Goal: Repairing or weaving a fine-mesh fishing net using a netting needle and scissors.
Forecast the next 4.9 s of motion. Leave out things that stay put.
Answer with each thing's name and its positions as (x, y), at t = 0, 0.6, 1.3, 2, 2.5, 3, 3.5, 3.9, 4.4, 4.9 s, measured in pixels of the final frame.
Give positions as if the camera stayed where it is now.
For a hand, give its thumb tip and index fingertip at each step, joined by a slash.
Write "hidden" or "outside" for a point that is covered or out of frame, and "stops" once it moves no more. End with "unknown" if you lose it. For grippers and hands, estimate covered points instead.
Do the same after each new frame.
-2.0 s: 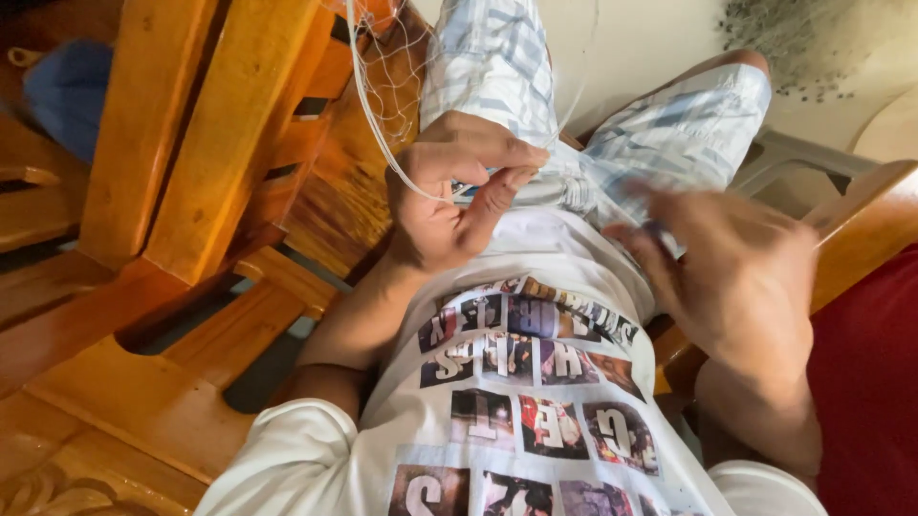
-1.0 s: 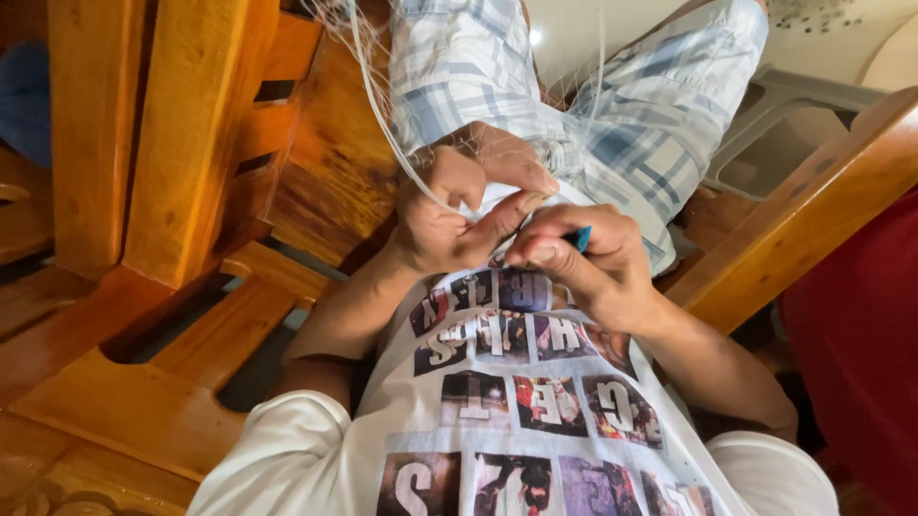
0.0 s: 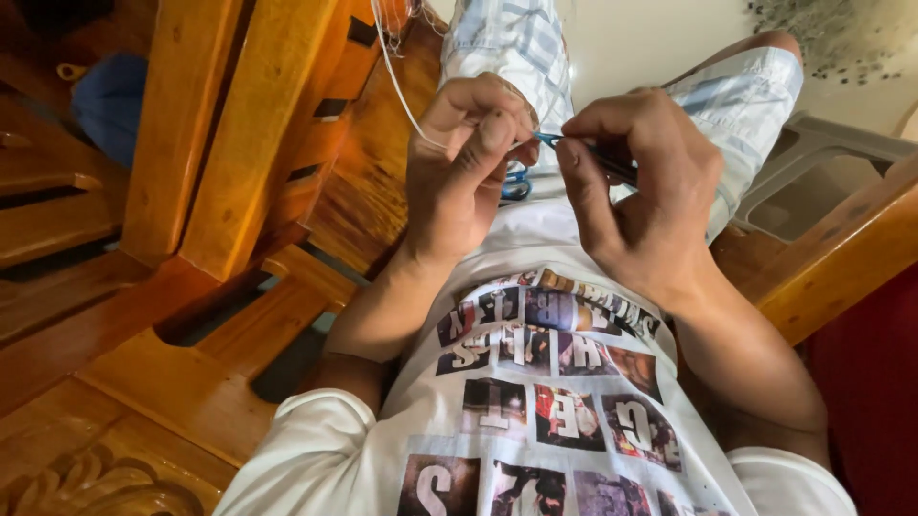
blue netting needle: (585, 152) (615, 144) (648, 135) (626, 140) (674, 164) (621, 244) (551, 183) (570, 194) (675, 318) (640, 175)
fine-mesh fishing net with white edge cord: (409, 79) (425, 70) (451, 69) (449, 69) (459, 67) (455, 62) (448, 74) (465, 81) (425, 98) (380, 83)
left hand: (502, 131)/(512, 119) (495, 131)/(533, 106) (484, 165)/(516, 156) (467, 160)/(514, 138) (505, 189)/(532, 139) (524, 141)/(537, 122) (522, 135)/(518, 118) (548, 165)/(542, 141) (526, 172)/(529, 148) (434, 97)/(493, 50)
right hand: (571, 138)/(582, 143) (603, 114)/(598, 85) (573, 140)/(566, 138) (570, 134)/(567, 148) (702, 156)/(630, 157) (601, 232)/(611, 234) (552, 196)/(547, 170) (585, 212)/(576, 189) (677, 259)/(694, 297) (827, 50)/(810, 21)

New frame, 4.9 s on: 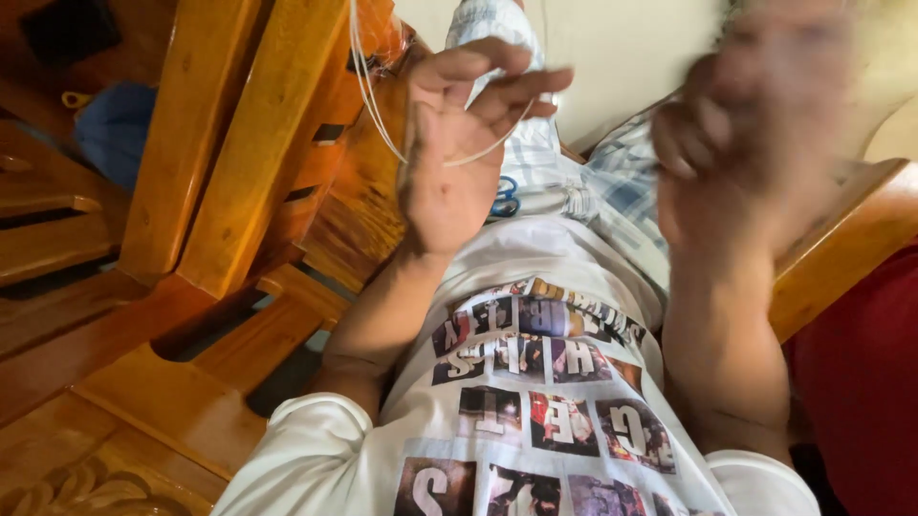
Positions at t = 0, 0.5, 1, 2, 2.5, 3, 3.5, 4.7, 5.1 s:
blue netting needle: (618, 179) (592, 90) (615, 122) (602, 185) (628, 253) (590, 139) (604, 152) (606, 249) (570, 366)
fine-mesh fishing net with white edge cord: (384, 100) (365, 83) (383, 121) (427, 126) (413, 134) (428, 131) (451, 124) (433, 93) (438, 94)
left hand: (432, 112)/(485, 72) (461, 144)/(449, 62) (508, 144)/(516, 127) (514, 171)/(518, 167) (511, 181)/(508, 156) (521, 168)/(518, 141) (527, 161)/(527, 152) (519, 172)/(519, 171) (518, 182)/(520, 182)
right hand: (769, 69)/(754, 46) (538, 78)/(535, 70) (556, 116)/(558, 109) (550, 206)/(551, 173) (575, 244)/(568, 244) (560, 139)/(540, 122) (567, 147)/(558, 142) (564, 267)/(554, 247) (528, 353)/(502, 325)

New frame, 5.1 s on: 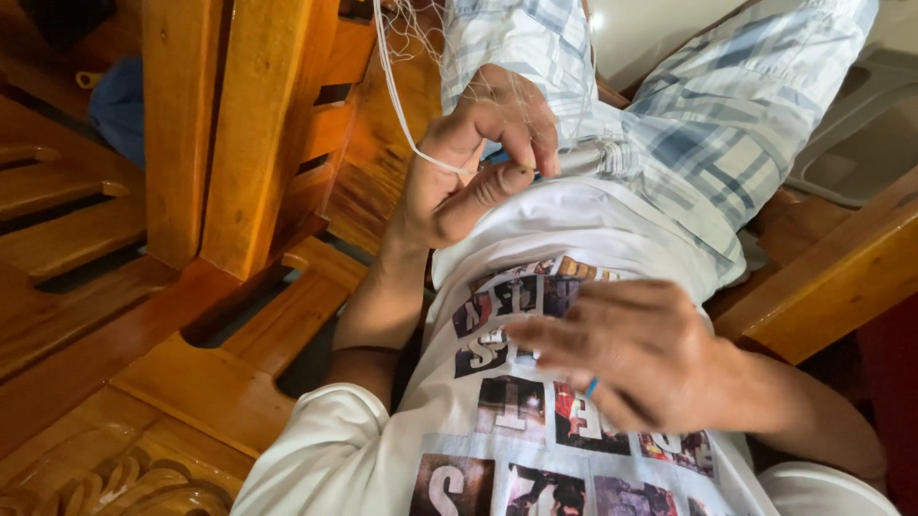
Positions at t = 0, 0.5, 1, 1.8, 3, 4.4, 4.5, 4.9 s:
blue netting needle: (591, 384) (541, 413) (600, 175) (453, 423) (498, 267) (523, 378) (505, 379) (530, 386)
fine-mesh fishing net with white edge cord: (416, 64) (418, 84) (436, 121) (355, 110) (358, 102) (401, 97) (404, 97) (411, 104)
left hand: (523, 171)/(528, 168) (532, 203)/(537, 199) (536, 199)/(533, 189) (436, 227)/(459, 187) (495, 246)/(479, 202) (497, 198)/(485, 185) (499, 199)/(487, 188) (487, 205)/(483, 195)
right hand: (542, 367)/(512, 334) (498, 351)/(442, 338) (628, 148)/(611, 144) (450, 458)/(444, 432) (499, 277)/(471, 275) (471, 375)/(464, 291) (460, 372)/(450, 284) (470, 354)/(440, 312)

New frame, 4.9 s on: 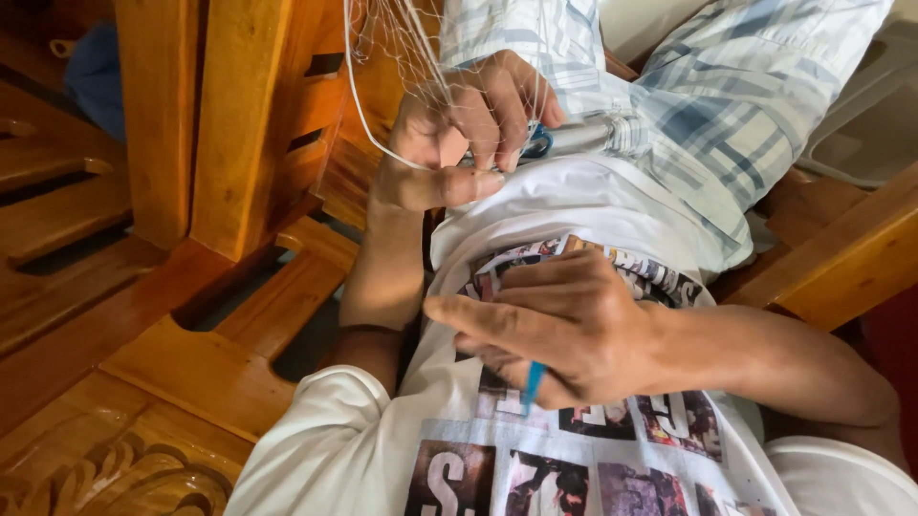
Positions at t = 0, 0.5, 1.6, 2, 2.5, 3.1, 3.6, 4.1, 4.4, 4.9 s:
blue netting needle: (535, 377) (551, 268) (500, 122) (548, 214) (605, 322) (586, 86) (517, 138) (547, 142) (566, 144) hidden
fine-mesh fishing net with white edge cord: (409, 72) (396, 58) (379, 52) (370, 68) (376, 71) (389, 86) (419, 89) (374, 77) (389, 84) (400, 81)
left hand: (490, 185)/(486, 174) (494, 167)/(496, 148) (469, 110)/(472, 151) (481, 119)/(493, 149) (530, 146)/(501, 147) (544, 153)/(512, 156) (537, 171)/(540, 149) (372, 163)/(503, 158) (491, 230)/(507, 151) (452, 157)/(517, 156)
right hand: (471, 343)/(440, 299) (462, 297)/(451, 180) (455, 161)/(501, 134) (540, 189)/(583, 126) (561, 301)/(526, 270) (583, 48)/(564, 31) (487, 124)/(488, 120) (432, 372)/(449, 367) (563, 135)/(558, 127) (495, 187)/(491, 149)

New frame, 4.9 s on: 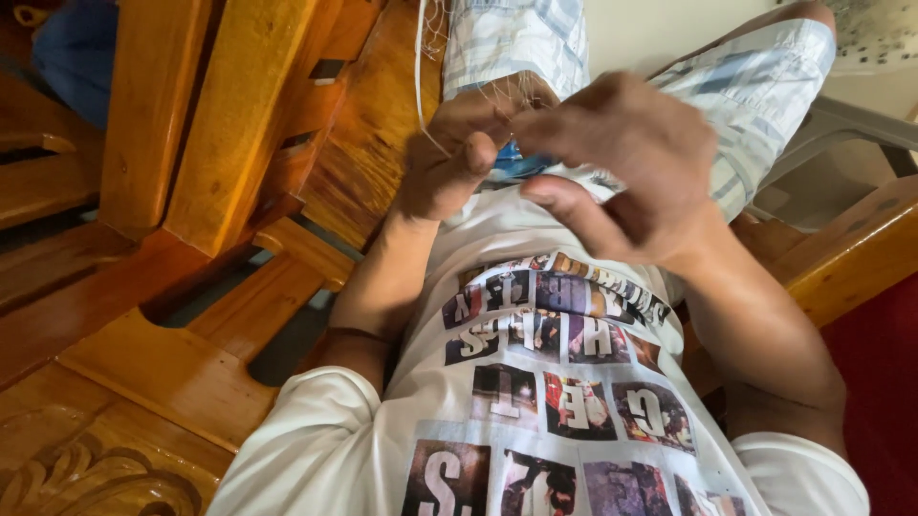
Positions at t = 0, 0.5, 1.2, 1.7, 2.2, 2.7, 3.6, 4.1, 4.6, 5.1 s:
blue netting needle: hidden hidden (468, 284) (429, 282) (469, 330) (609, 138) (559, 134) (540, 215) (522, 291) (500, 325)
fine-mesh fishing net with white edge cord: (445, 72) (423, 57) (454, 47) (450, 45) (415, 50) (419, 52) (447, 67) (445, 61) (446, 67) (447, 71)
left hand: (490, 147)/(540, 156) (532, 145)/(522, 135) (531, 155)/(530, 148) (520, 145)/(520, 130) (523, 140)/(523, 133) (500, 103)/(527, 143) (522, 115)/(550, 168) (527, 116)/(564, 128) (550, 154)/(549, 151) (553, 135)/(544, 150)
right hand: (528, 179)/(522, 146) (547, 198)/(593, 161) (492, 239)/(465, 205) (467, 237)/(425, 205) (468, 260)/(445, 245) (612, 170)/(598, 77) (499, 171)/(511, 204) (565, 121)/(616, 91) (532, 241)/(495, 247) (495, 270)/(481, 245)

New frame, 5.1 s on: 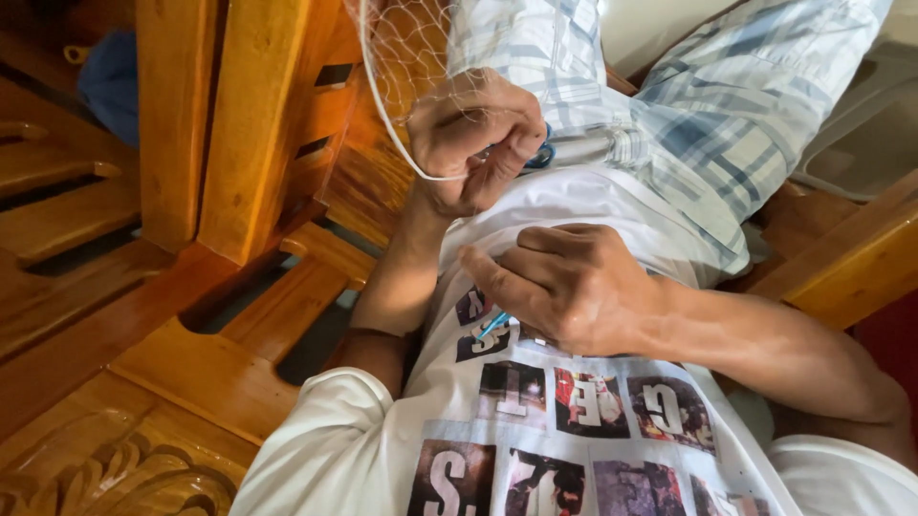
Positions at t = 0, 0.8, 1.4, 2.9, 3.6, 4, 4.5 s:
blue netting needle: (496, 324) (731, 53) (757, 37) (751, 28) (778, 9) outside outside
fine-mesh fishing net with white edge cord: (416, 72) (417, 36) (480, 35) (576, 69) (618, 13) (608, 55) (462, 46)
left hand: (529, 127)/(529, 141) (538, 94)/(524, 86) (544, 64)/(509, 2) (541, 68)/(522, 34) outside (479, 43)/(470, 22) (407, 66)/(427, 59)
right hand: (491, 267)/(471, 244) (645, 54)/(655, 51) (677, 22)/(689, 30) (692, 7)/(702, 31) outside/(731, 16) outside outside

